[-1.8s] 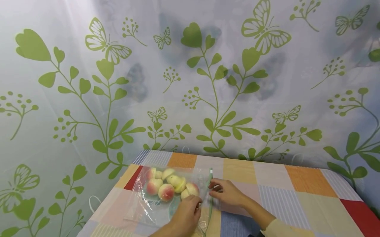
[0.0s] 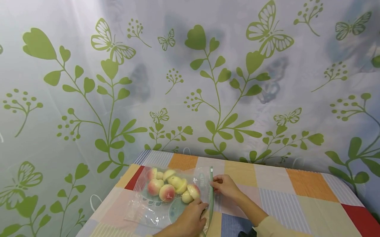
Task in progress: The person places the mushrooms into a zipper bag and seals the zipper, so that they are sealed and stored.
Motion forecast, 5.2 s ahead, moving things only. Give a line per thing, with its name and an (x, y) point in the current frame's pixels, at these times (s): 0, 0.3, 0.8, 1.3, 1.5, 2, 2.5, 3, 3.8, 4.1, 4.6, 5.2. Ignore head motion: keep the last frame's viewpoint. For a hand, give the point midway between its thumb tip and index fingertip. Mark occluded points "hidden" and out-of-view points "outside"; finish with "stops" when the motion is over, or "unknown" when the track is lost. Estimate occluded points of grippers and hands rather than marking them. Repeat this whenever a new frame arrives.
left hand: (210, 214) (211, 215) (207, 188) (206, 161) (206, 161) (207, 167) stops
right hand: (213, 184) (213, 183) (213, 183) (213, 182) (212, 182) (211, 181) (212, 183) (213, 172) (212, 171) (212, 172) (212, 176) (212, 178)

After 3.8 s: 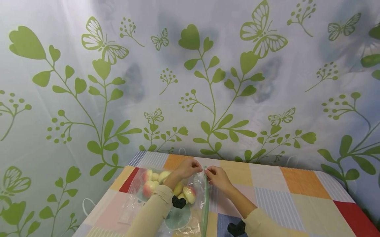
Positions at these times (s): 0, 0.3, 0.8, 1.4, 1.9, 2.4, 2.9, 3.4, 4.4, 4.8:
right hand: (207, 172) (207, 173) (207, 176) (207, 179) (208, 181) (208, 183) (208, 184) (207, 186) (208, 188) (208, 190)

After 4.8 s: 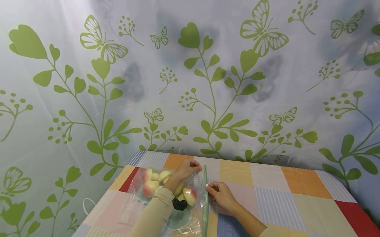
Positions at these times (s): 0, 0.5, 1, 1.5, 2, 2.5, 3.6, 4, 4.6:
right hand: (208, 190) (208, 192) (208, 194) (208, 196) (208, 197) (208, 199) (208, 206) (209, 209) (209, 211)

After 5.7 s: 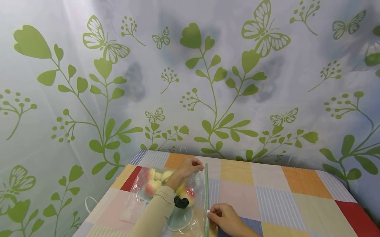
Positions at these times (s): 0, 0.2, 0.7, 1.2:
right hand: (210, 218) (210, 219) (210, 223) (210, 227)

